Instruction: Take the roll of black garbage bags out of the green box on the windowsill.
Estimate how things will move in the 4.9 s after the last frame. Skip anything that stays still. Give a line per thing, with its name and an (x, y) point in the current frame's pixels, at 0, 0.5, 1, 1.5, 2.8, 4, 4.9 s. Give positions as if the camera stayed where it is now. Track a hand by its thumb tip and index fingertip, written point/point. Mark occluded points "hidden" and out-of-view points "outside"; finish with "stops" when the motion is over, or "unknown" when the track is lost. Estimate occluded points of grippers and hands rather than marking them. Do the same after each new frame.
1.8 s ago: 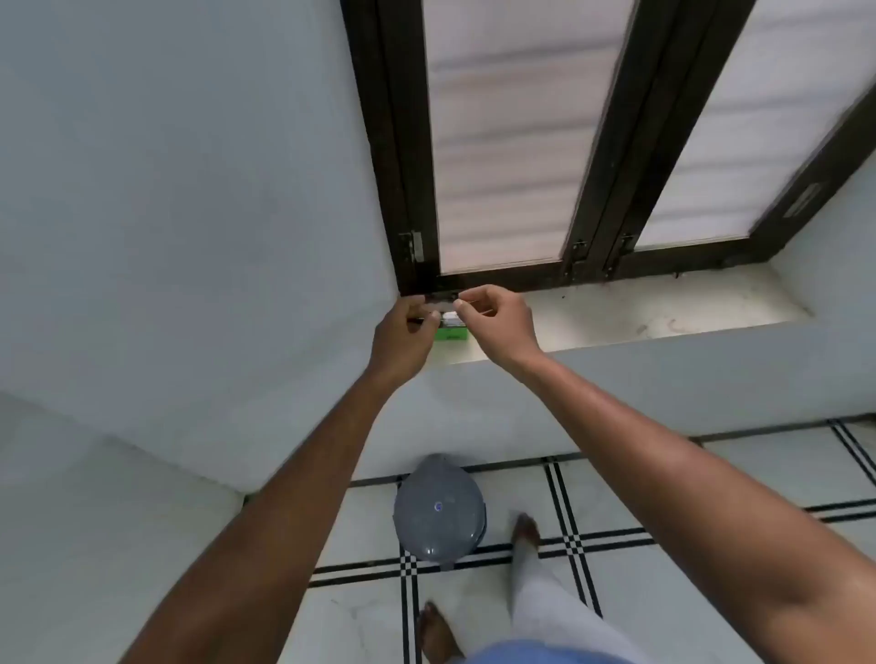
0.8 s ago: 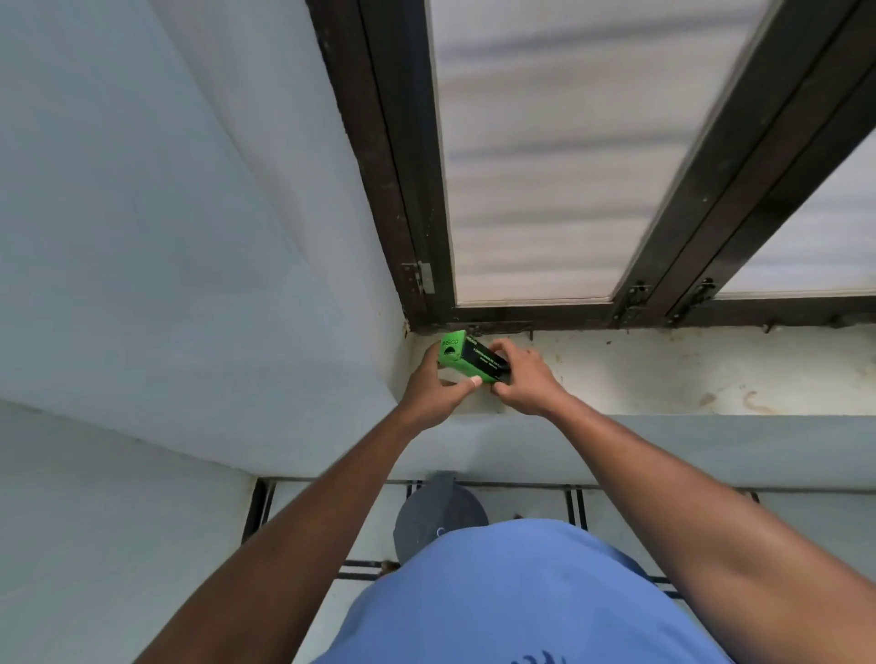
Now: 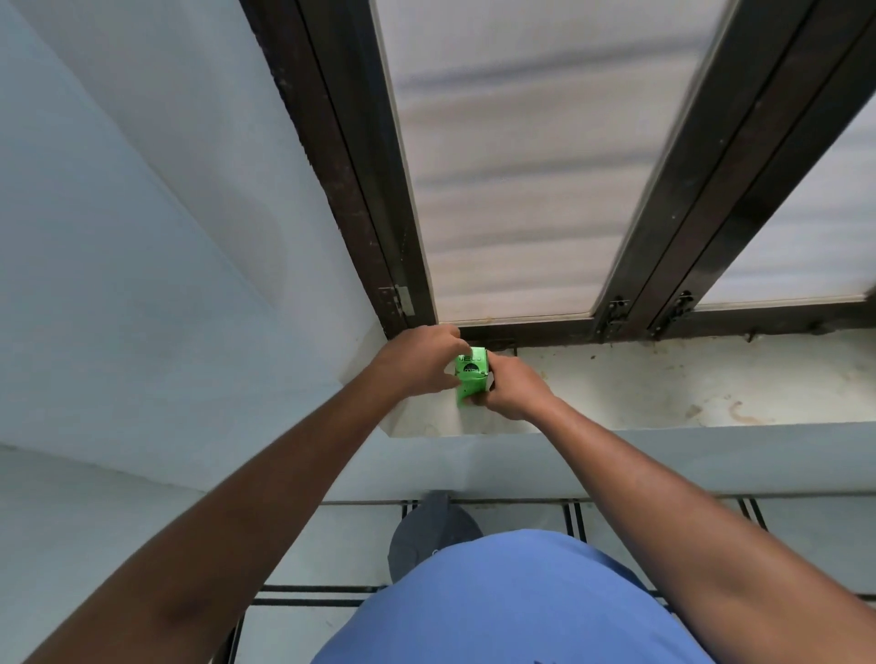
left hand: (461, 378)/(470, 344) (464, 355)/(460, 337) (478, 344)/(473, 343) (447, 356)/(455, 345) (451, 347)/(447, 317) (460, 375)/(449, 362) (465, 384)/(446, 374)
right hand: (465, 401)/(471, 365) (465, 398)/(469, 359) (464, 399)/(468, 359) (459, 391)/(484, 334) (458, 391)/(471, 353) (456, 387)/(468, 346) (459, 387)/(465, 346)

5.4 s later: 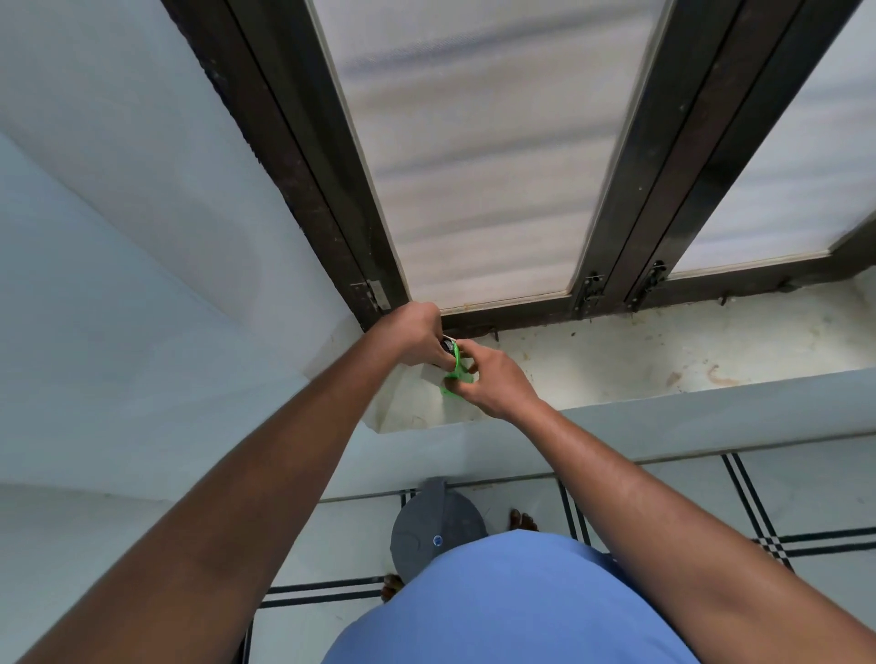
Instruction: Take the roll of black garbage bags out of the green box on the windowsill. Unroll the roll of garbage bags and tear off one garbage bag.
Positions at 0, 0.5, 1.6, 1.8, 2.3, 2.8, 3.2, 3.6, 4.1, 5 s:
green cardboard box: (456, 370) (457, 369) (434, 381) (432, 386) (432, 386) (432, 386) (432, 386) (432, 386) (432, 386) hidden
roll of black garbage bags: (446, 345) (436, 346) (414, 322) (434, 324) (450, 323) (419, 330) (411, 325) (419, 323) (411, 332) (404, 391)
single black garbage bag: hidden hidden hidden hidden hidden (477, 317) (486, 323) (476, 345) (480, 353) (518, 384)
left hand: (452, 364)/(430, 362) (445, 356)/(419, 352) (428, 319)/(407, 313) (456, 304)/(420, 324) (455, 320)/(435, 320) (440, 322)/(450, 323) (427, 323)/(424, 321) (437, 327)/(435, 319) (435, 321)/(429, 309) (425, 354)/(419, 348)
right hand: (440, 382)/(449, 342) (439, 386)/(449, 359) (416, 393)/(456, 308) (426, 355)/(444, 324) (472, 324)/(460, 350) (500, 329)/(488, 337) (516, 322)/(502, 342) (472, 333)/(460, 345) (463, 356)/(438, 437) (453, 345)/(456, 351)

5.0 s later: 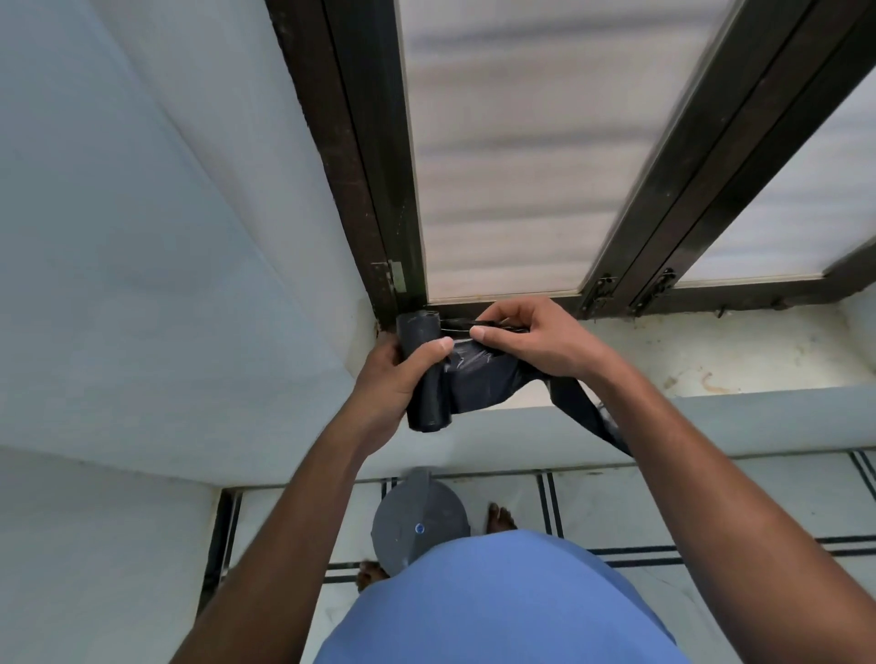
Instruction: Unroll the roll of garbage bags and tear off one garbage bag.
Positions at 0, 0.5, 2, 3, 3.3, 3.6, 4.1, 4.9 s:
roll of black garbage bags: (424, 371) (404, 390) (399, 392) (377, 404) (374, 405) (387, 408) (385, 408) (386, 399)
single black garbage bag: (537, 372) (522, 389) (538, 396) (514, 398) (521, 398) (549, 412) (524, 421) (526, 437)
left hand: (452, 335)/(439, 330) (410, 355)/(430, 367) (423, 361)/(421, 353) (391, 377)/(395, 375) (390, 382)/(395, 379) (412, 383)/(413, 374) (410, 377)/(402, 359) (407, 368)/(397, 361)
right hand: (475, 330)/(476, 336) (486, 339)/(491, 349) (439, 351)/(448, 354) (470, 348)/(484, 357) (485, 349)/(500, 356) (470, 365)/(452, 328) (440, 360)/(461, 376) (442, 362)/(441, 375)

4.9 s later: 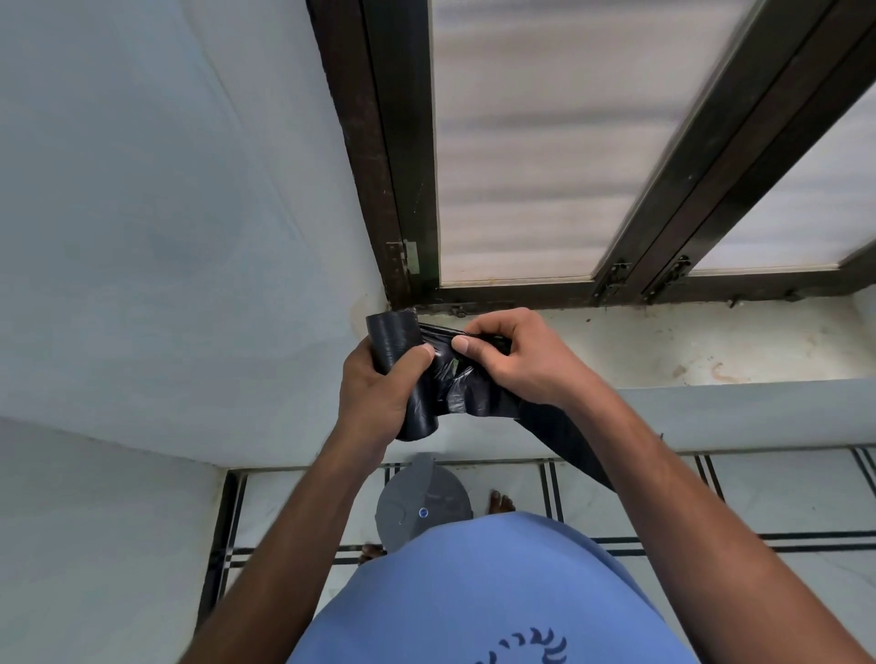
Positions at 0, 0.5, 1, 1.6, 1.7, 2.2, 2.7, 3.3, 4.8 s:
roll of black garbage bags: (402, 375) (400, 380) (402, 365) (409, 372) (408, 371) (410, 366) (407, 380) (387, 380) (501, 316)
single black garbage bag: (541, 415) (545, 423) (551, 436) (555, 429) (552, 431) (528, 451) (523, 450) (534, 433) (567, 329)
left hand: (423, 345)/(413, 338) (437, 361)/(418, 344) (435, 356)/(413, 336) (438, 338)/(421, 335) (440, 338)/(423, 336) (439, 343)/(422, 348) (435, 353)/(425, 356) (412, 352)/(406, 351) (531, 298)/(534, 299)
right hand: (458, 339)/(457, 353) (457, 360)/(461, 370) (459, 356)/(464, 377) (461, 339)/(458, 349) (463, 339)/(458, 351) (456, 336)/(450, 356) (455, 341)/(451, 359) (504, 309)/(491, 323) (568, 318)/(558, 322)

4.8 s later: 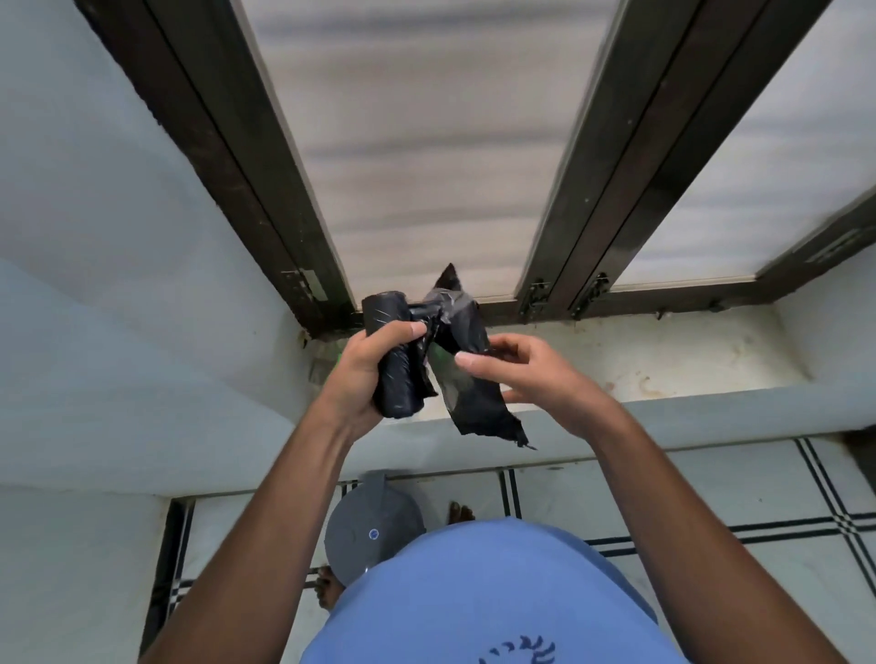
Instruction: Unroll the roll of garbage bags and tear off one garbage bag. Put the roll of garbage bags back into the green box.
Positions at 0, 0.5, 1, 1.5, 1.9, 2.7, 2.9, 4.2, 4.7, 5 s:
green cardboard box: (304, 415) (304, 415) (304, 415) (304, 415) (304, 415) (304, 415) (304, 415) (312, 369) (336, 376) (349, 382)
roll of black garbage bags: (393, 355) (370, 370) (334, 401) (354, 410) (393, 395) (401, 393) (389, 399) (295, 493) (296, 454) (330, 356)
single black garbage bag: (468, 363) (467, 389) (440, 372) (471, 350) (481, 351) (473, 354) stops
left hand: (424, 334)/(429, 334) (408, 353)/(405, 351) (372, 381)/(371, 380) (388, 391)/(382, 391) (423, 372)/(419, 382) (377, 392)/(379, 381) (366, 406)/(360, 402) (305, 458)/(317, 491) (307, 420)/(319, 461) (344, 358)/(315, 357)
right hand: (460, 355)/(461, 355) (496, 331)/(491, 320) (458, 327)/(462, 339) (519, 340)/(521, 343) (469, 365)/(485, 347) (433, 388)/(427, 357) (418, 381)/(413, 355) (334, 375)/(316, 331) (331, 387)/(340, 347) (339, 387)/(352, 346)

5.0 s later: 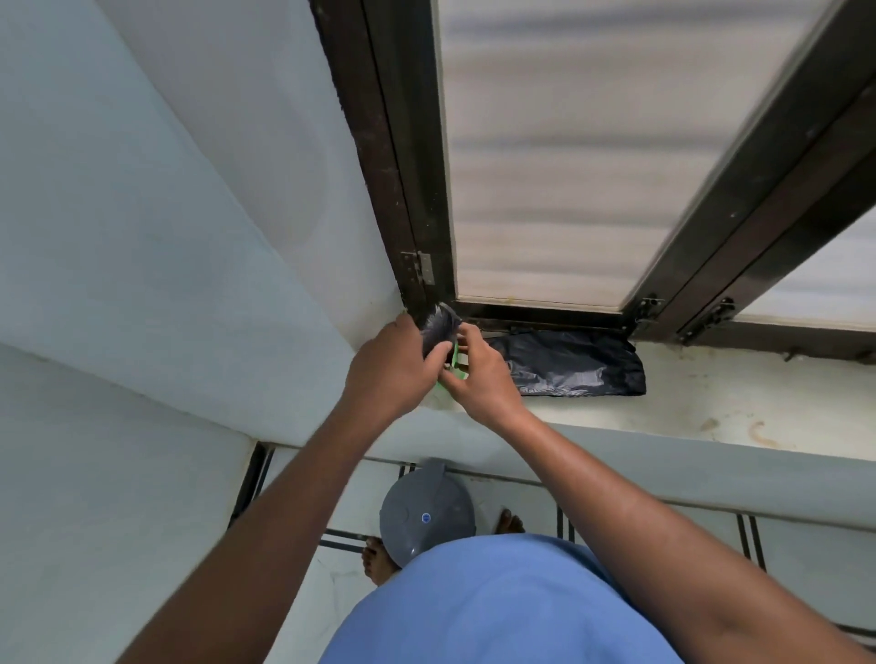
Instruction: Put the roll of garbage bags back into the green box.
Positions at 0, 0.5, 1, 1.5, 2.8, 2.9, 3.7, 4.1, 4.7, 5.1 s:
roll of black garbage bags: (434, 335) (445, 343) (425, 337) (441, 335) (450, 345) (452, 346) hidden hidden hidden hidden
left hand: (448, 339)/(419, 334) (419, 346)/(426, 318) (439, 346)/(433, 345) (427, 341)/(437, 318) (430, 348)/(434, 347) (430, 346)/(439, 347) (456, 358)/(442, 327) (474, 353)/(457, 343) (469, 365)/(455, 348) (471, 358)/(452, 332)
right hand: (432, 367)/(450, 331) (434, 370)/(450, 329) (427, 376)/(445, 336) (427, 369)/(448, 332) (473, 331)/(463, 337) (468, 338)/(460, 347) (461, 341)/(466, 325) (463, 344)/(472, 329) (459, 355)/(475, 333) (458, 346)/(456, 318)

